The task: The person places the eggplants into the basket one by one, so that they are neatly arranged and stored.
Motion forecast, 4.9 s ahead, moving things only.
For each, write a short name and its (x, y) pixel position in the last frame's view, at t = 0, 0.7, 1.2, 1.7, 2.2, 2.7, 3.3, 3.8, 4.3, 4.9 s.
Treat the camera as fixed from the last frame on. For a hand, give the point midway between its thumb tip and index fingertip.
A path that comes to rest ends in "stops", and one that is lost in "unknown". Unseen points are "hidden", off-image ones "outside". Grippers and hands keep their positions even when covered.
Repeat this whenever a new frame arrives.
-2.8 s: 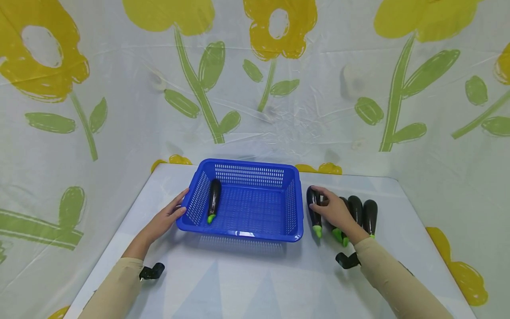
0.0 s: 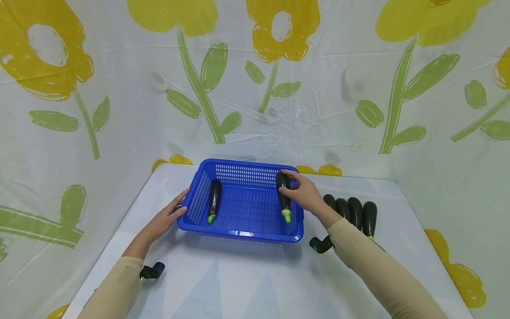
dark purple eggplant with green stem: (284, 195) (273, 193) (265, 190) (255, 189) (246, 189) (241, 189) (236, 192) (233, 195) (229, 200) (226, 202)
right hand: (279, 180) (267, 179) (260, 176) (250, 175) (241, 176) (235, 177) (230, 180) (228, 184) (225, 189) (226, 191)

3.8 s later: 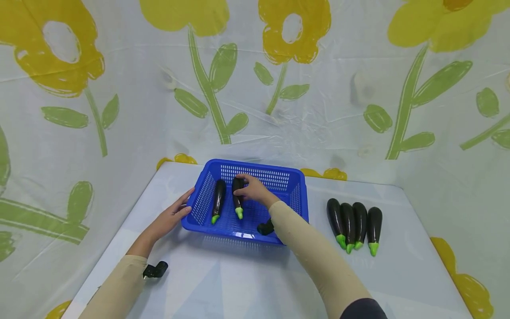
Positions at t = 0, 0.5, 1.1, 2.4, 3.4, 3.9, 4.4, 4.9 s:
right hand: (233, 185) (230, 190) (231, 192) (235, 188) (249, 185) (256, 186) (263, 186) (269, 186)

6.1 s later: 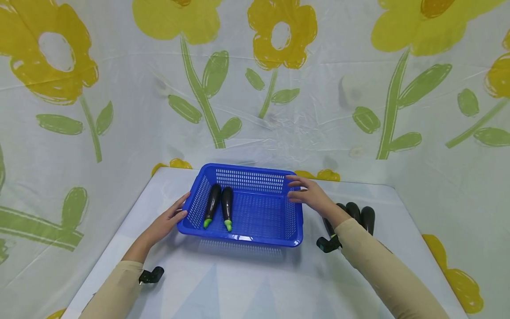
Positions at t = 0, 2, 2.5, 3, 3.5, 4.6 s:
right hand: (286, 186) (336, 199) (348, 201) (358, 203) (367, 207) (367, 217)

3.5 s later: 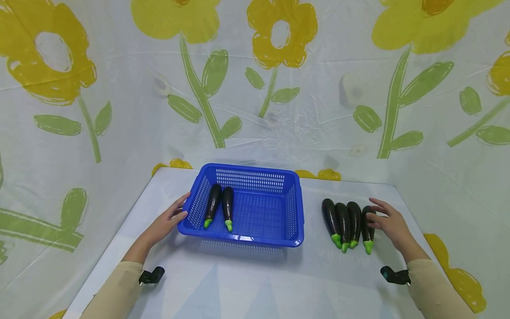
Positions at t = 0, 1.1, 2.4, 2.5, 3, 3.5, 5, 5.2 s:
dark purple eggplant with green stem: (367, 228) (367, 228) (368, 228) (368, 228) (368, 227) (365, 222) (344, 217) (341, 216)
right hand: (368, 207) (368, 216) (368, 218) (368, 218) (369, 215) (365, 210) (343, 205) (340, 203)

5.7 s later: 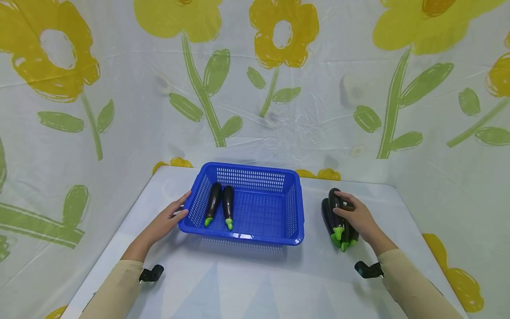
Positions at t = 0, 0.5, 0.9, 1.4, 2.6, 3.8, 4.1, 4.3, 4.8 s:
dark purple eggplant with green stem: (336, 213) (331, 210) (327, 208) (321, 204) (306, 198) (285, 194) (279, 191) (276, 190) (269, 189)
right hand: (334, 201) (329, 198) (324, 198) (318, 193) (303, 186) (281, 182) (276, 180) (272, 180) (265, 178)

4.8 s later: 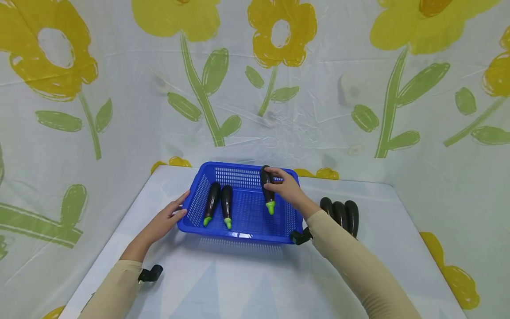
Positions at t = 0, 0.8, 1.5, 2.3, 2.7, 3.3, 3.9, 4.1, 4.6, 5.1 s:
dark purple eggplant with green stem: (268, 188) (259, 189) (250, 193) (243, 200) (240, 204) stops
right hand: (263, 177) (254, 178) (244, 183) (236, 192) (234, 196) (235, 197) (237, 195) (238, 194) (243, 191) (247, 190)

